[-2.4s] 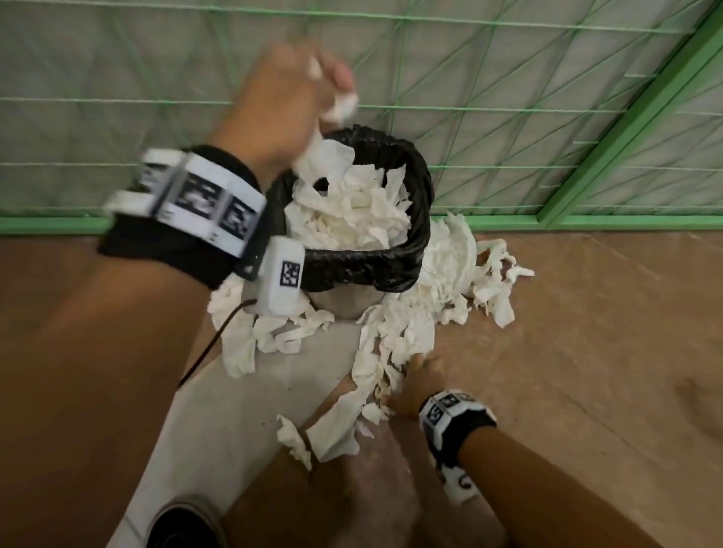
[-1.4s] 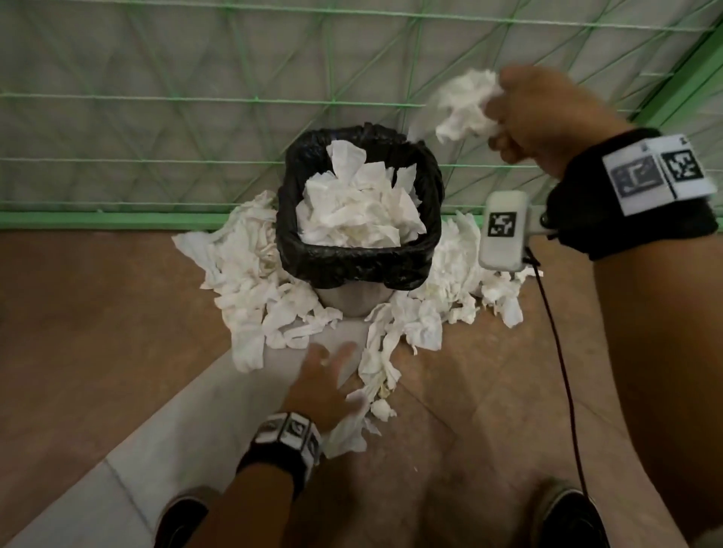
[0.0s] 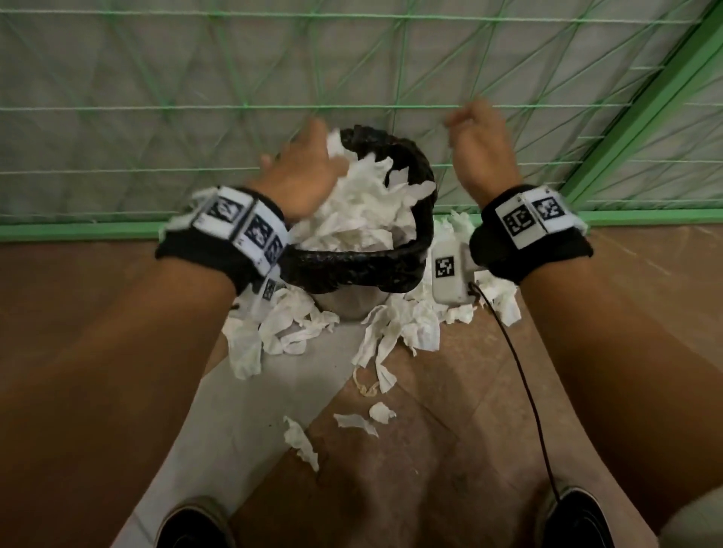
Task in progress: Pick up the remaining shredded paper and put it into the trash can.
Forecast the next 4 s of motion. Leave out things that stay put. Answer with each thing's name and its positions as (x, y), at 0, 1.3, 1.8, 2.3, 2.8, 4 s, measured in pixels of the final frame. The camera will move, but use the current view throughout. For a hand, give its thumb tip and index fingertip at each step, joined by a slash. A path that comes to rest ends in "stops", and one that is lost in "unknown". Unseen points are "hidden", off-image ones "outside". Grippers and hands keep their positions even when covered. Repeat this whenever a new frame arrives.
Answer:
white paper strip: (300, 443) hidden (297, 111) hidden hidden hidden
white paper strip: (385, 367) (427, 130) hidden hidden hidden hidden
left hand: (344, 157)/(331, 132) (270, 368)/(261, 354) (281, 90)/(282, 86) (335, 189)/(343, 200) (299, 337)/(285, 313) (347, 139)/(345, 148)
right hand: (454, 124)/(443, 123) (441, 71)/(448, 73) (443, 114)/(437, 115) (383, 356)/(384, 329) (448, 292)/(441, 287) (461, 242)/(468, 236)

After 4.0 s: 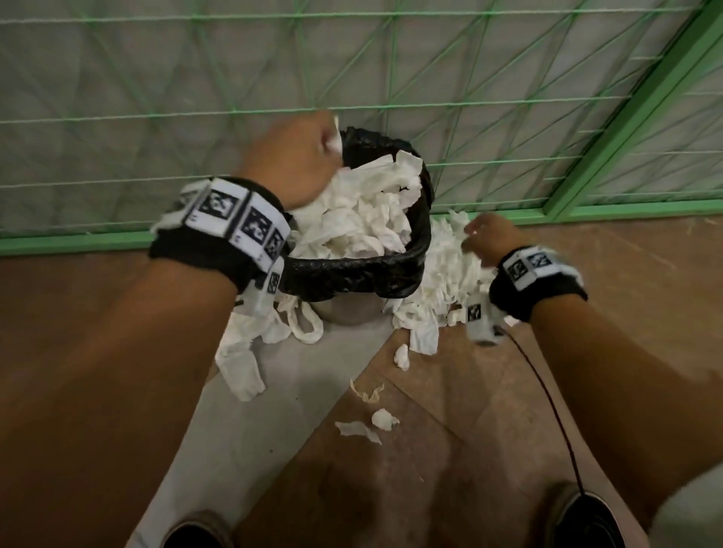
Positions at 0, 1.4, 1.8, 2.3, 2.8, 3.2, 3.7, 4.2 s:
white shredded paper bunch: hidden (204, 258) (328, 172) hidden hidden hidden hidden hidden
white paper piece: hidden hidden hidden hidden (464, 111) (352, 172) hidden hidden
white shredded paper bunch: hidden hidden hidden hidden (238, 255) (235, 254) (272, 88) (340, 183)
left hand: (339, 143)/(337, 152) (163, 213)/(191, 221) (319, 161)/(315, 133) (275, 130)/(283, 131) (275, 293)/(264, 281) (232, 262)/(236, 280) (230, 95)/(247, 87) (334, 208)/(336, 202)
right hand: (461, 243)/(468, 236) (342, 116)/(362, 126) (437, 244)/(455, 218) (427, 296)/(423, 298) (513, 69)/(521, 59) (379, 162)/(370, 162) (466, 253)/(476, 243) (444, 300)/(445, 301)

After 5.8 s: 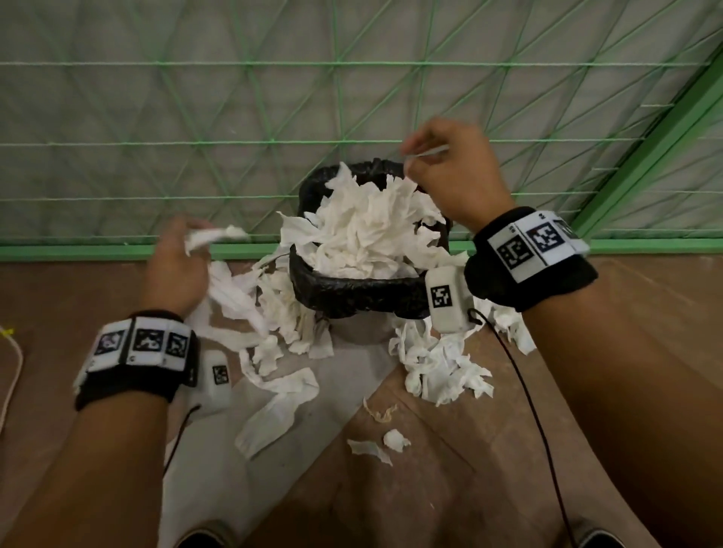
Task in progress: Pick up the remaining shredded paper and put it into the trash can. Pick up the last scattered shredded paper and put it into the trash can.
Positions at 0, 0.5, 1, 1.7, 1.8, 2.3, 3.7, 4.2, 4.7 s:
white shredded paper bunch: (215, 266) (379, 164) (374, 239) hidden hidden hidden hidden hidden hidden
white shredded paper bunch: hidden (482, 278) (477, 293) (503, 215) (513, 162) (355, 224) hidden hidden hidden
white shredded paper bunch: hidden hidden hidden hidden hidden hidden (481, 301) (453, 79) (352, 218)
wide white paper strip: (275, 414) (275, 414) (275, 414) (275, 414) (275, 414) (275, 414) (275, 414) (293, 390) (311, 343)
left hand: (207, 252)/(215, 237) (375, 148)/(380, 157) (351, 251)/(380, 244) (282, 302)/(270, 272) (304, 349)/(290, 306) (276, 325)/(275, 321) (372, 228)/(375, 212) (314, 404)/(296, 353) (243, 352)/(251, 353)
right hand: (412, 165)/(402, 153) (515, 232)/(509, 229) (464, 317)/(484, 284) (511, 175)/(511, 169) (517, 113)/(509, 106) (361, 182)/(358, 181) (480, 289)/(485, 291) (474, 41)/(452, 65) (364, 202)/(345, 195)

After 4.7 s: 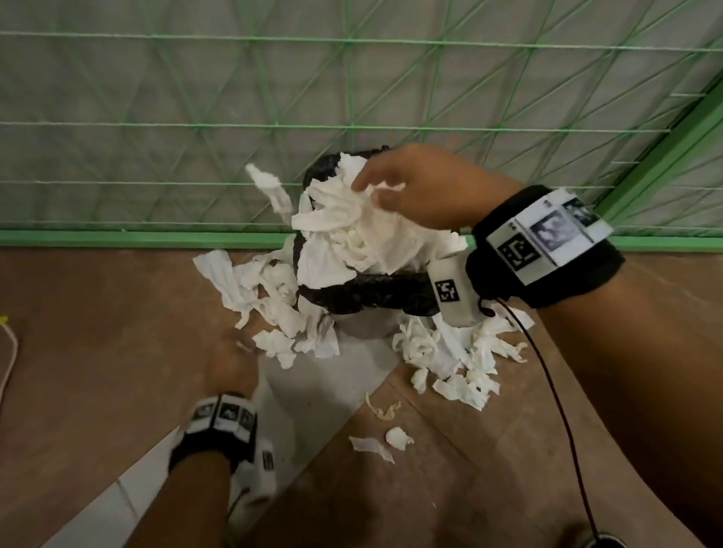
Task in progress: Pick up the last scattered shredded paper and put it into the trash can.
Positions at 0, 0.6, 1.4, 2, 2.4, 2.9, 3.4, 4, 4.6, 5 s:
wide white paper strip: (318, 332) (367, 214) hidden hidden hidden hidden hidden hidden hidden hidden
white shredded paper bunch: (497, 337) (489, 323) (499, 189) hidden hidden hidden hidden hidden hidden hidden
white shredded paper bunch: hidden hidden hidden hidden (271, 295) (308, 185) (369, 216) hidden hidden hidden
white paper piece: hidden hidden hidden hidden hidden (502, 246) outside (355, 249) hidden hidden
left hand: (243, 346)/(252, 346) (347, 221)/(359, 202) (264, 171)/(288, 167) (303, 291)/(295, 269) (266, 251)/(270, 262) (320, 123)/(328, 130) (374, 223)/(369, 215) (386, 196)/(392, 147) (398, 214)/(397, 185) (276, 278)/(260, 271)
right hand: (375, 192)/(354, 185) (469, 334)/(488, 309) (524, 166)/(522, 175) (455, 99)/(448, 110) (434, 294)/(451, 280) (527, 205)/(523, 210) outside/(443, 29) (502, 140)/(481, 127) (456, 311)/(473, 277) (446, 337)/(451, 320)

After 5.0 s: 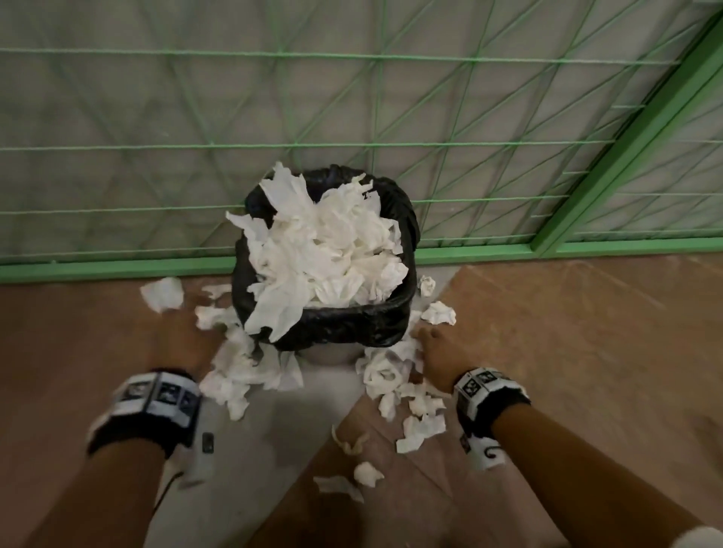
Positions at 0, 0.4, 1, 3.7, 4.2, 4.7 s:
white shredded paper bunch: (387, 367) (454, 184) (333, 243) hidden hidden hidden
white shredded paper bunch: (232, 373) (210, 343) (209, 366) hidden hidden hidden
white shredded paper bunch: (421, 418) (421, 418) (421, 418) (334, 182) hidden hidden
white shredded paper bunch: hidden hidden (275, 374) (251, 344) (187, 185) (314, 262)
left hand: (224, 311)/(208, 302) (259, 390)/(251, 379) (185, 336)/(191, 354) (262, 388)/(257, 371) (191, 162)/(205, 163) (315, 281)/(314, 230)
right hand: (413, 359)/(418, 340) (452, 154)/(447, 171) (329, 189)/(335, 175) (338, 136)/(345, 133) (451, 154)/(436, 165) (353, 487)/(347, 400)

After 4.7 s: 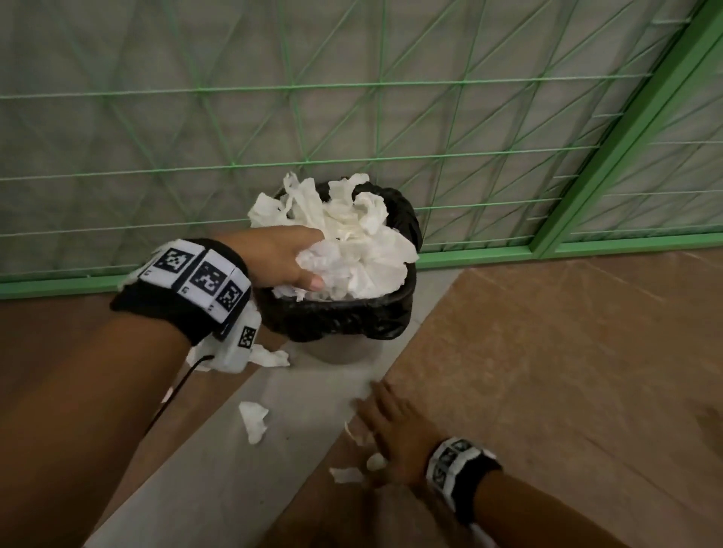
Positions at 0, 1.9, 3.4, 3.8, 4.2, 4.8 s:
small white paper wad: (151, 394) (151, 394) (193, 352) (159, 264) (285, 190) hidden
white paper strip: (183, 316) (183, 316) (250, 311) (234, 399) (377, 171) hidden
left hand: (325, 280)/(322, 236) (279, 345)/(266, 312) (221, 352)/(224, 366) (175, 259)/(178, 252) (309, 216)/(305, 201) (310, 232)/(330, 216)
right hand: (365, 475)/(357, 395) (240, 410)/(230, 425) (245, 320)/(246, 313) (242, 406)/(222, 387) (350, 177)/(347, 166) (388, 211)/(351, 191)

